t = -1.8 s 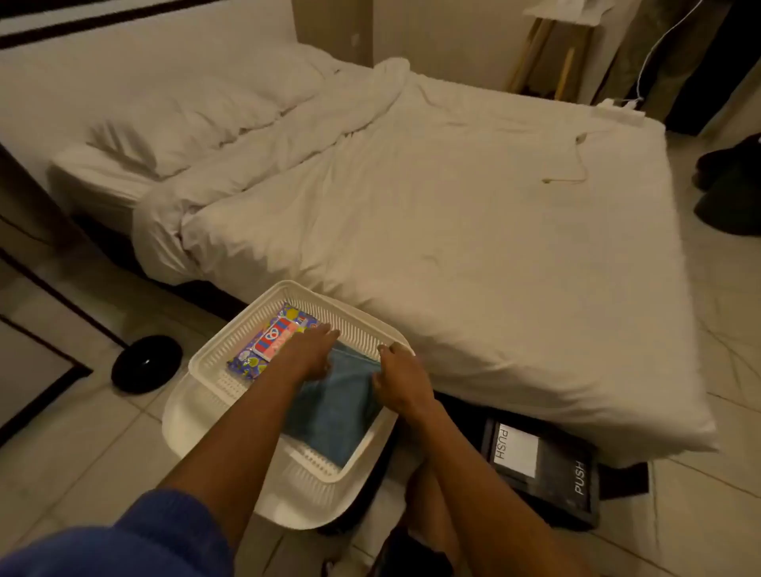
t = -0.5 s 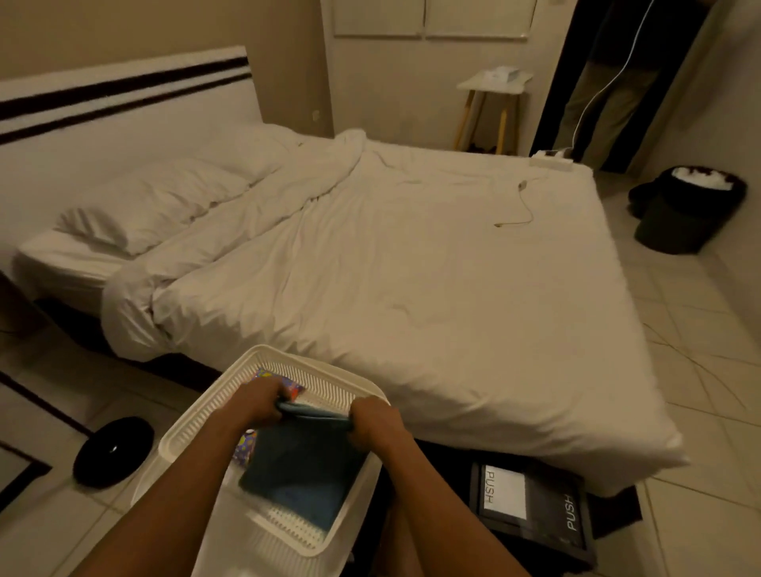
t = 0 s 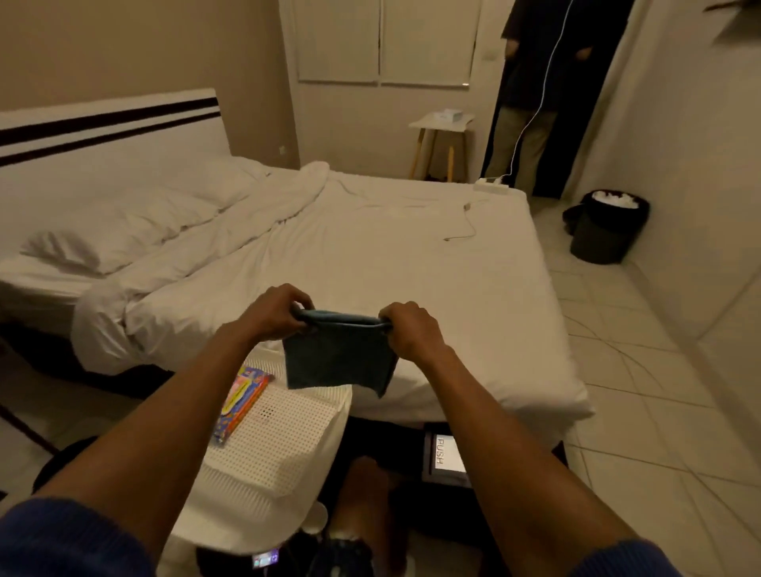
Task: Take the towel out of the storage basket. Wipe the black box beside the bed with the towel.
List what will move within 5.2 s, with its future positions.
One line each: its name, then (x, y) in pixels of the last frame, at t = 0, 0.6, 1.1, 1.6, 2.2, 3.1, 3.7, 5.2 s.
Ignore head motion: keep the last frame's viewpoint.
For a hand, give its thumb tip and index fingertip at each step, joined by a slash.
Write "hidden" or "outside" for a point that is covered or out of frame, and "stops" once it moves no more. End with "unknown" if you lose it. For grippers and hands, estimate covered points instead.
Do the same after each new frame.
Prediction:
blue folded towel: (340, 351) (482, 453) (487, 490) (487, 487) (498, 473) (493, 473) (492, 482) (501, 485)
left hand: (310, 329)/(311, 315) (440, 421)/(447, 413) (449, 469)/(452, 458) (456, 461)/(455, 449) (469, 438)/(466, 433) (451, 450)/(445, 427) (453, 456)/(446, 435) (456, 464)/(449, 435)
right hand: (392, 332)/(382, 328) (541, 436)/(524, 424) (530, 474)/(518, 463) (529, 471)/(520, 464) (537, 448)/(531, 447) (480, 461)/(496, 438) (467, 468)/(490, 446) (487, 472)/(512, 452)

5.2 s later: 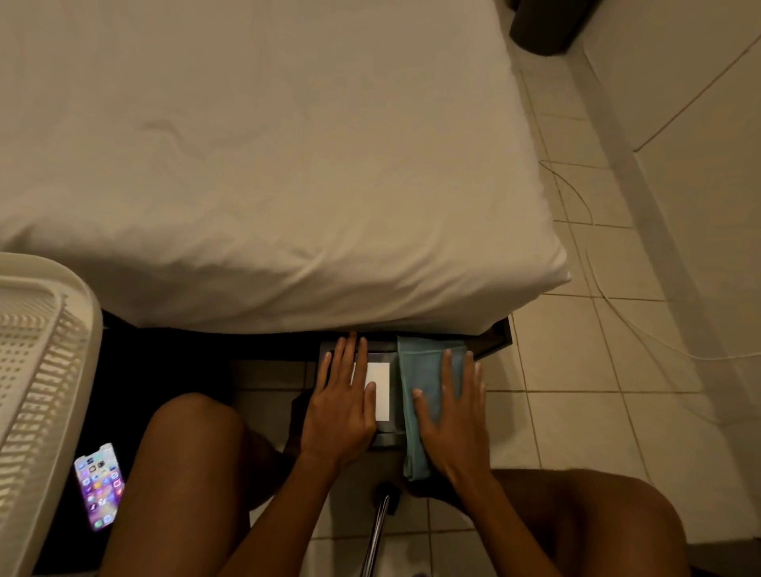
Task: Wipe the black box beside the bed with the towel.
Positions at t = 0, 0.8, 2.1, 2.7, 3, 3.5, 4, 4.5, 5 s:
blue folded towel: (435, 404) (437, 387) (426, 389) (425, 400) (427, 398) stops
right hand: (415, 391)/(450, 351) (418, 363)/(431, 334) (389, 377)/(394, 339) (383, 405)/(387, 365) (389, 396)/(398, 353) (385, 386)/(395, 343) (391, 381)/(410, 341) (382, 386)/(389, 345) (386, 381)/(401, 343)

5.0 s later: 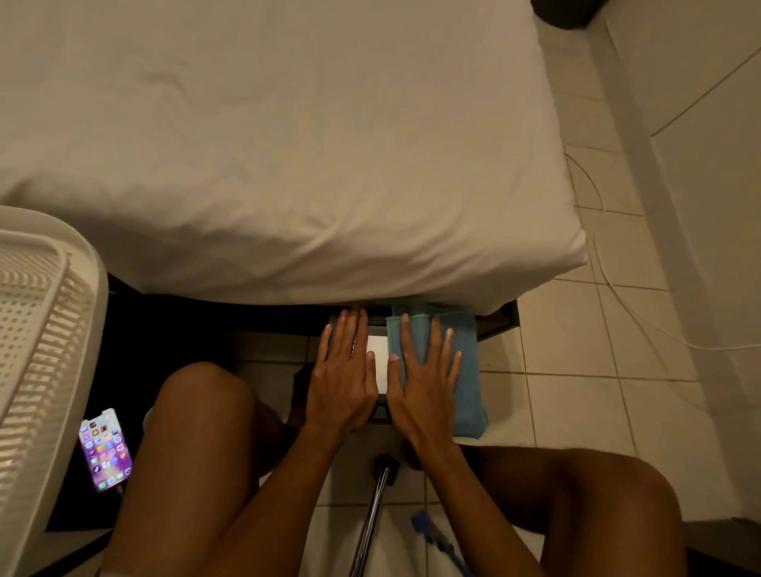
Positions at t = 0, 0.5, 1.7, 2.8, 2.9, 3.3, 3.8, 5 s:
blue folded towel: (435, 371) (439, 368) (460, 356) (450, 366) (449, 368) (451, 374) (441, 385) (437, 389)
left hand: (367, 351)/(358, 313) (371, 354)/(358, 315) (388, 354)/(382, 315) (387, 354)/(383, 313) (387, 353)/(382, 313) (375, 357)/(375, 317) (368, 353)/(369, 314) (366, 353)/(367, 315)
right hand: (395, 358)/(410, 320) (404, 356)/(414, 319) (447, 345)/(460, 319) (438, 349)/(452, 314) (436, 355)/(455, 320) (433, 361)/(454, 326) (418, 373)/(437, 338) (385, 397)/(420, 340)

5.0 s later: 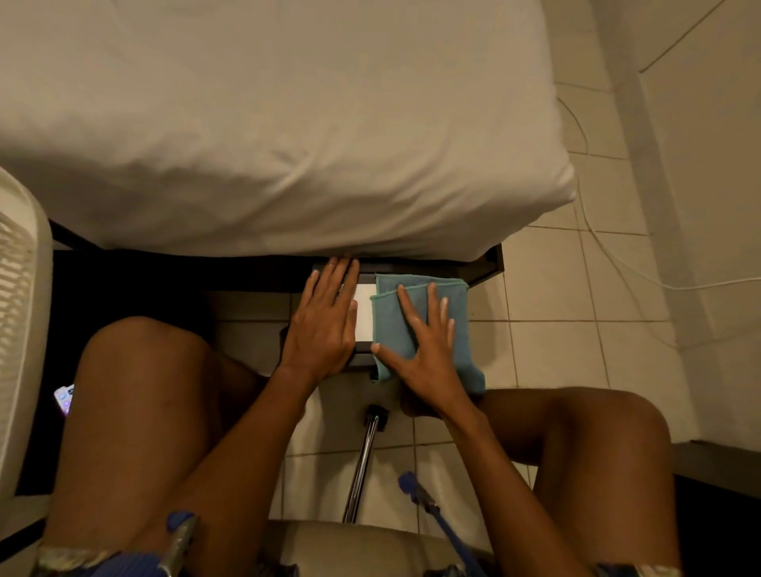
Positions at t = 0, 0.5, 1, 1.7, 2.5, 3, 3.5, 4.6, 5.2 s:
blue folded towel: (423, 333) (428, 333) (424, 334) (426, 336) (425, 339) (436, 324) (430, 318) (425, 326) (436, 323)
right hand: (372, 343)/(405, 286) (383, 342)/(412, 288) (374, 349)/(406, 290) (379, 338)/(411, 291) (386, 327)/(414, 289) (413, 299)/(444, 269) (401, 288)/(431, 258) (390, 310)/(409, 272) (408, 302)/(429, 266)

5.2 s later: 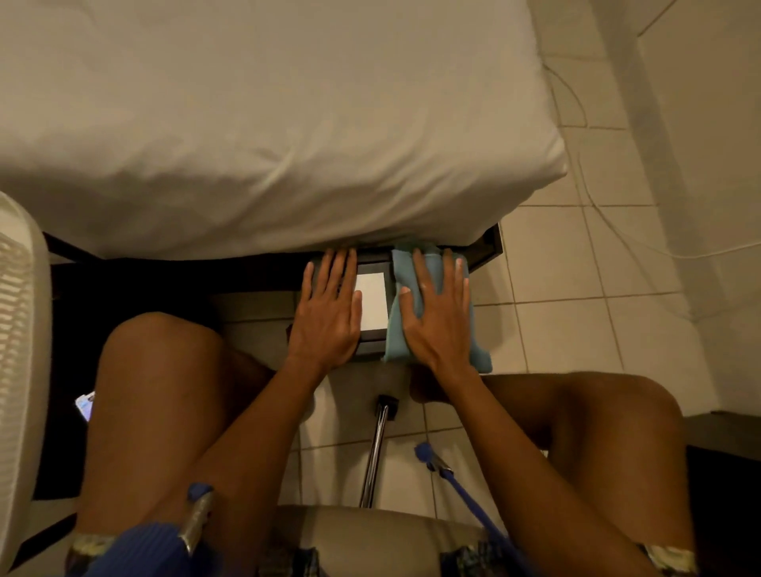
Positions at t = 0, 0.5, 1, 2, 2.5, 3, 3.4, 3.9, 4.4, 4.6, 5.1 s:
right hand: (404, 290)/(422, 253) (401, 290)/(420, 251) (407, 282)/(423, 246) (408, 299)/(434, 262) (397, 302)/(415, 263) (410, 298)/(426, 257) (414, 285)/(438, 247) (403, 310)/(430, 274) (413, 297)/(437, 260) (412, 316)/(437, 279) (415, 313)/(444, 278)

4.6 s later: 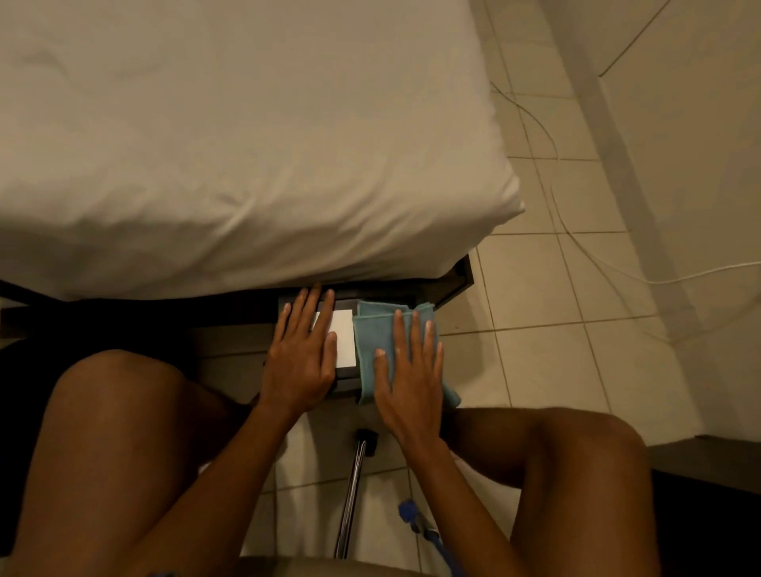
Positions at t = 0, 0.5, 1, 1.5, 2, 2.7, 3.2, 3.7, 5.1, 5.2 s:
blue folded towel: (400, 355) (401, 352) (393, 369) (404, 339) (400, 340) (399, 339) (397, 350) (398, 342) (391, 342) (391, 339)
left hand: (330, 335)/(325, 294) (331, 338)/(327, 295) (328, 334)/(326, 292) (329, 334)/(325, 293) (328, 332)/(320, 292) (326, 332)/(320, 291) (326, 333)/(319, 292) (327, 331)/(320, 292) (317, 328)/(307, 291) (315, 327)/(303, 291)
right hand: (379, 352)/(404, 314) (382, 349)/(410, 312) (362, 374)/(385, 338) (379, 320)/(407, 284) (375, 312)/(398, 281) (367, 315)/(377, 276) (359, 340)/(371, 300) (362, 324)/(368, 283) (345, 342)/(342, 301) (348, 332)/(345, 294)

